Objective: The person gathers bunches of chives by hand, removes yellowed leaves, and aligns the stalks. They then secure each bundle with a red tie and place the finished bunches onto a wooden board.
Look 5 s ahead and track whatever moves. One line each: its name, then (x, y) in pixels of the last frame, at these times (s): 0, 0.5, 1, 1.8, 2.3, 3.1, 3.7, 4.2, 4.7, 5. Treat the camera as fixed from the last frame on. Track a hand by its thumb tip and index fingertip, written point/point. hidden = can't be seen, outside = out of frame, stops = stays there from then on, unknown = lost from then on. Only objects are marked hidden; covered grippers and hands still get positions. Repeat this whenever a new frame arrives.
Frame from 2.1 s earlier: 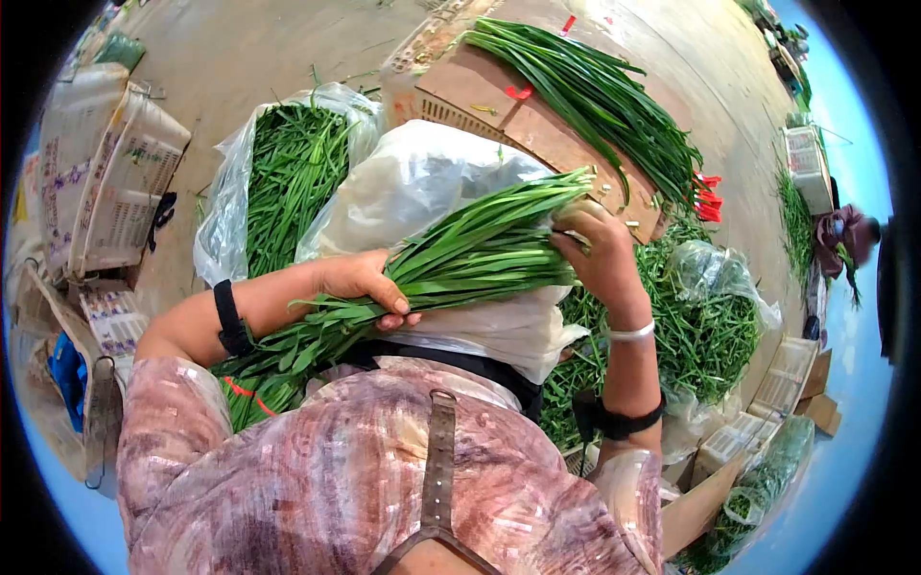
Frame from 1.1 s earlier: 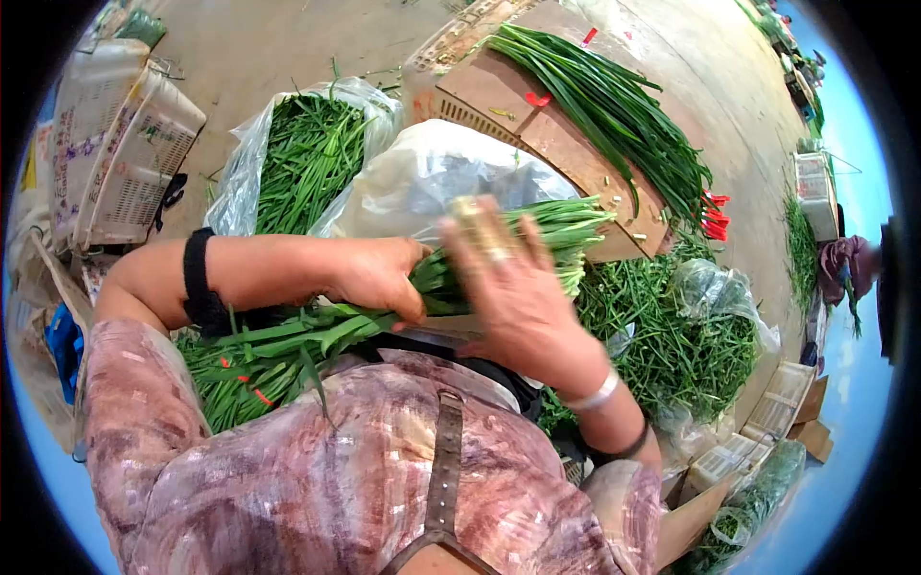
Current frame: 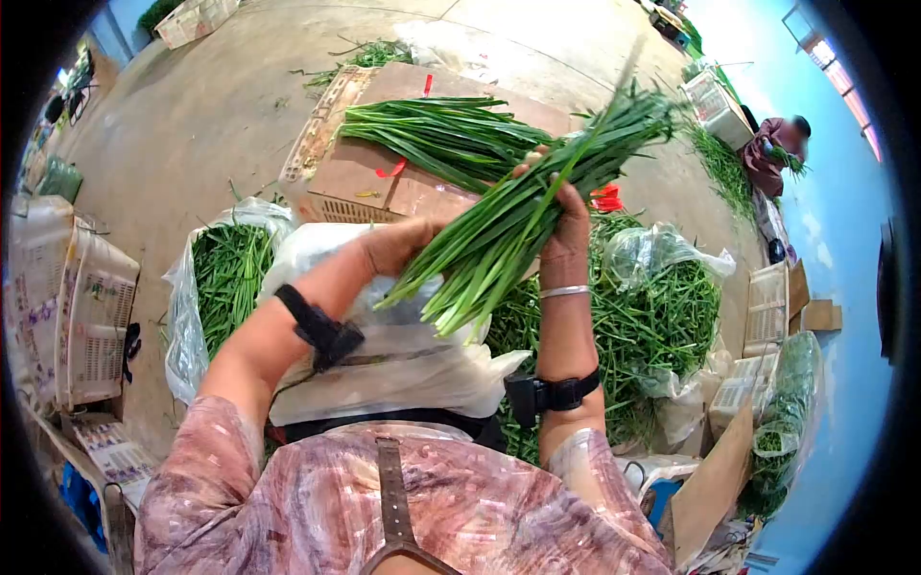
bunch of green chives: (518, 208) (490, 163) (474, 162) (462, 163) (473, 165) (473, 161) (475, 165) (474, 164) (467, 157) (470, 157)
left hand: (448, 234)/(485, 235) (453, 214)/(497, 217) (455, 204)/(498, 208) (448, 205)/(488, 205) (458, 215)/(489, 220) (460, 205)/(489, 222) (469, 218)/(487, 223) (475, 220)/(484, 228) (475, 215)/(486, 225) (465, 207)/(483, 220)
right hand: (559, 174)/(544, 145) (519, 113)/(486, 118) (530, 147)/(535, 139) (482, 148)/(483, 142) (628, 165)/(632, 167) (483, 183)/(492, 189) (502, 181)/(501, 185) (588, 230)/(593, 221) (476, 176)/(483, 181) (466, 182)/(467, 178)

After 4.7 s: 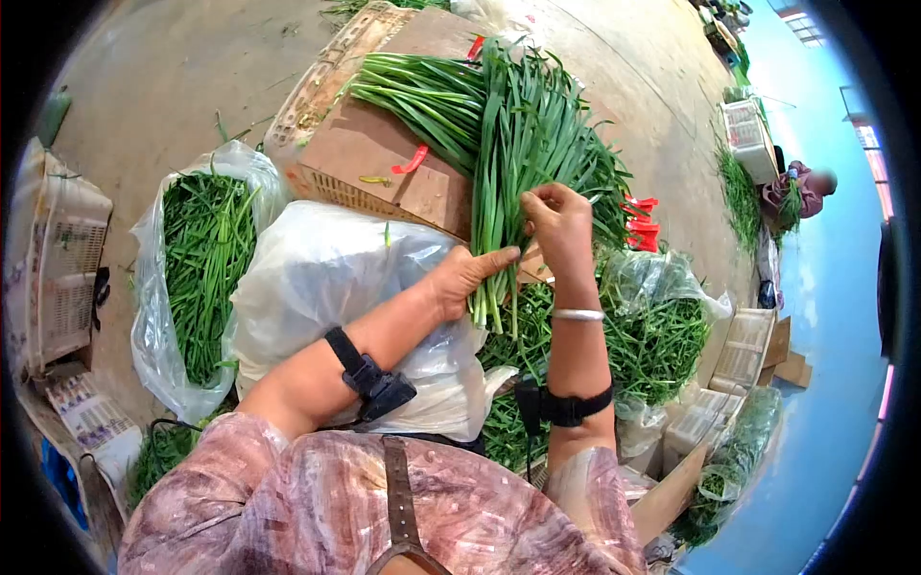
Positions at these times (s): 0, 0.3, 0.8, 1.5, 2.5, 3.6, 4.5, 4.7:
left hand: (510, 245)/(517, 254) (499, 230)/(515, 247) (496, 235)/(523, 253) (484, 227)/(519, 242) (486, 226)/(519, 239) (482, 220)/(516, 234) (479, 227)/(511, 239) (474, 227)/(511, 237)
right hand: (522, 193)/(526, 199) (521, 224)/(524, 219) (612, 309)/(619, 301) (509, 236)/(522, 232) (509, 239)/(522, 230) (497, 231)/(501, 219) (502, 230)/(518, 206) (514, 233)/(522, 214)

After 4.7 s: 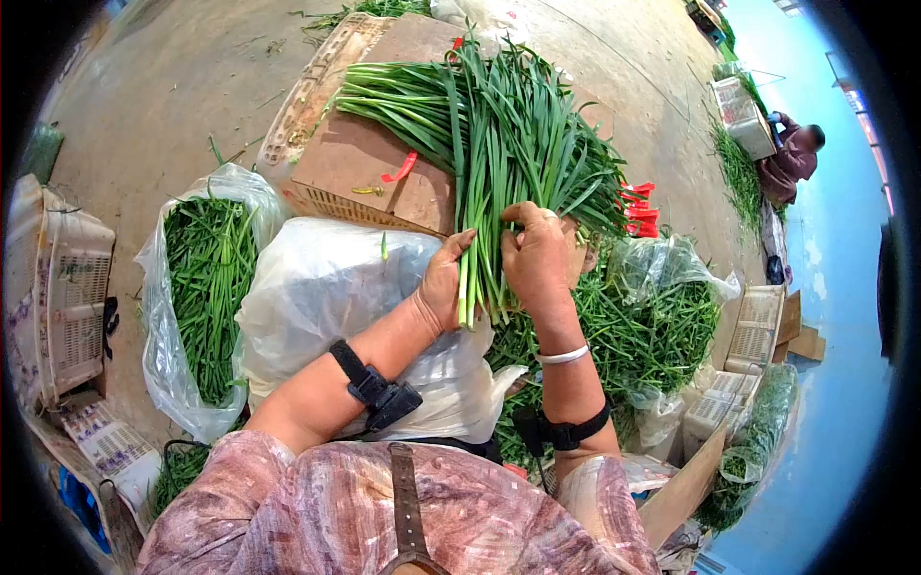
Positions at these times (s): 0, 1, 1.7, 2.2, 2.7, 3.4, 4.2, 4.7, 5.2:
bunch of green chives: (511, 165) (489, 176) (506, 176) (510, 174) (510, 174) (523, 169) (519, 171) (524, 169) (521, 176)
left hand: (467, 229)/(505, 234) (470, 228)/(514, 236) (471, 229)/(517, 239) (472, 229)/(519, 237) (485, 234)/(517, 245) (502, 233)/(516, 245) (508, 249)/(524, 250) (516, 261)/(524, 245) (514, 257)/(522, 257)
right hand: (507, 230)/(514, 211) (502, 150)/(506, 146) (603, 75)/(597, 73) (742, 164)/(733, 167) (544, 261)/(555, 242) (520, 266)/(531, 243) (583, 221)/(579, 218) (552, 228)/(547, 224) (557, 259)/(555, 249)

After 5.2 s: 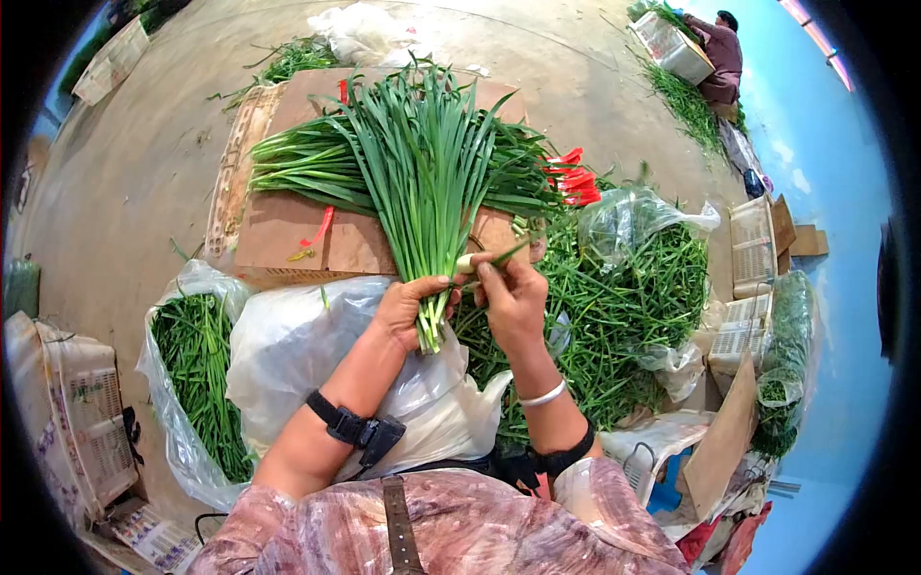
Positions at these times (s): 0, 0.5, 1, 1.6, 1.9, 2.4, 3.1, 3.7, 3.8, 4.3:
bunch of green chives: (426, 194) (424, 196) (423, 199) (425, 197) (426, 199) (425, 198) (419, 195) (424, 203) (424, 202) (439, 213)
single chive leaf: hidden hidden hidden (504, 247) (533, 269) (589, 293) hidden hidden hidden hidden
single chive leaf: hidden hidden hidden hidden (512, 234) (496, 227) (492, 242) (495, 254) (545, 282) hidden
left hand: (443, 274)/(455, 270) (440, 270)/(457, 269) (440, 284)/(456, 275) (438, 281)/(462, 269) (437, 281)/(455, 272) (427, 276)/(451, 265) (413, 273)/(449, 265) (433, 276)/(453, 266) (433, 279)/(453, 268) (449, 299)/(458, 283)
right hand: (481, 264)/(477, 254) (481, 251)/(479, 241) (472, 219)/(474, 206) (511, 230)/(516, 220) (529, 263)/(535, 251) (604, 264)/(606, 251) (489, 244)/(494, 235) (498, 243)/(498, 233) (557, 255)/(558, 247) (480, 296)/(467, 280)

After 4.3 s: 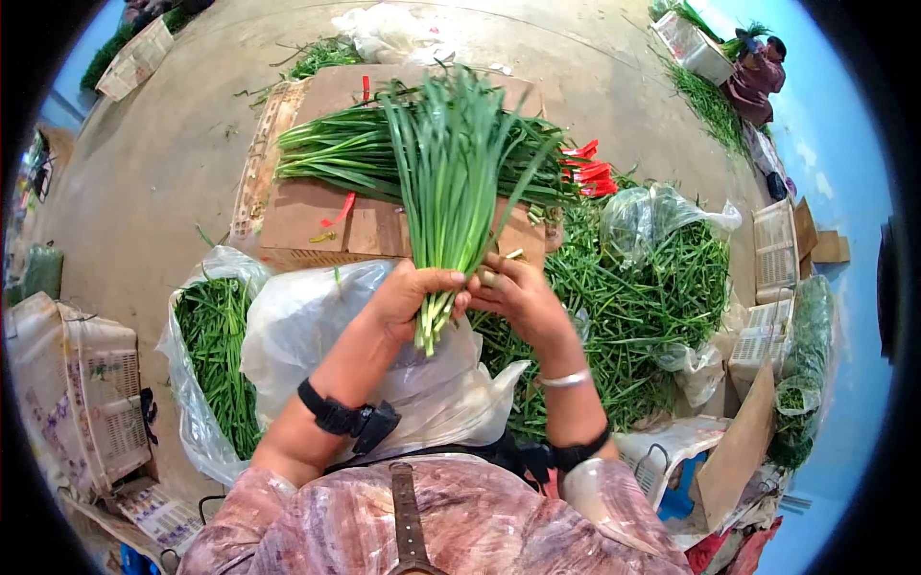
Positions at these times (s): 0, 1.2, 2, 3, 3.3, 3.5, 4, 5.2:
bunch of green chives: (450, 194) (534, 36) (624, 298) (364, 347) (316, 206) (318, 124) (321, 141) (233, 206)
left hand: (458, 275)/(469, 262) (558, 127)/(529, 65) (505, 280)/(511, 258) (327, 331)/(329, 317) (314, 199)/(318, 176) (303, 144)/(302, 95) (326, 122)/(323, 105) (258, 328)/(215, 314)
right hand: (490, 276)/(480, 263) (474, 140)/(489, 110) (580, 266)/(578, 246) (395, 359)/(378, 287) (416, 195)/(394, 170) (367, 113)/(354, 100) (361, 136)/(351, 120) (334, 174)/(324, 122)

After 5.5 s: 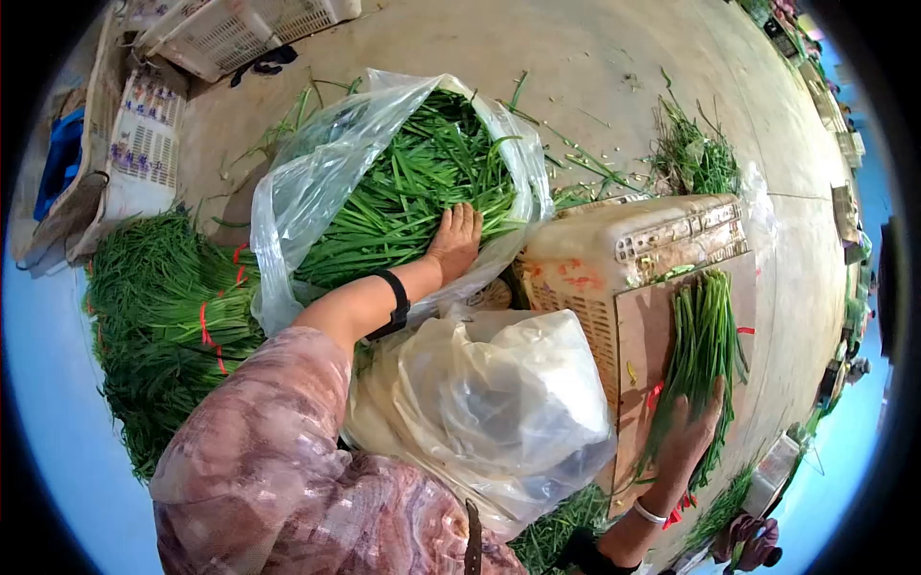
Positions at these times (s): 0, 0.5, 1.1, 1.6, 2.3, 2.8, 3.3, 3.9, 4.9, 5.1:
bunch of green chives: hidden (445, 215) (438, 220) (432, 228) (455, 212) (440, 213) (443, 224) (435, 238) (414, 239) (433, 236)
left hand: (468, 233)/(474, 204) (451, 213)/(466, 164) (468, 235)/(472, 193) (474, 216)/(479, 191) (467, 217)/(463, 165) (455, 206)/(447, 152) (467, 247)/(468, 176) (494, 195)/(499, 147) (397, 93)/(414, 77) (494, 204)/(500, 148)
right hand: (686, 394)/(724, 373) (686, 401)/(715, 374) (681, 398)/(708, 369) (678, 399)/(702, 370) (684, 403)/(703, 376) (511, 219)/(524, 215) (493, 201)/(495, 210) (489, 219)/(502, 215) (485, 215)/(503, 204) (484, 216)/(509, 204)

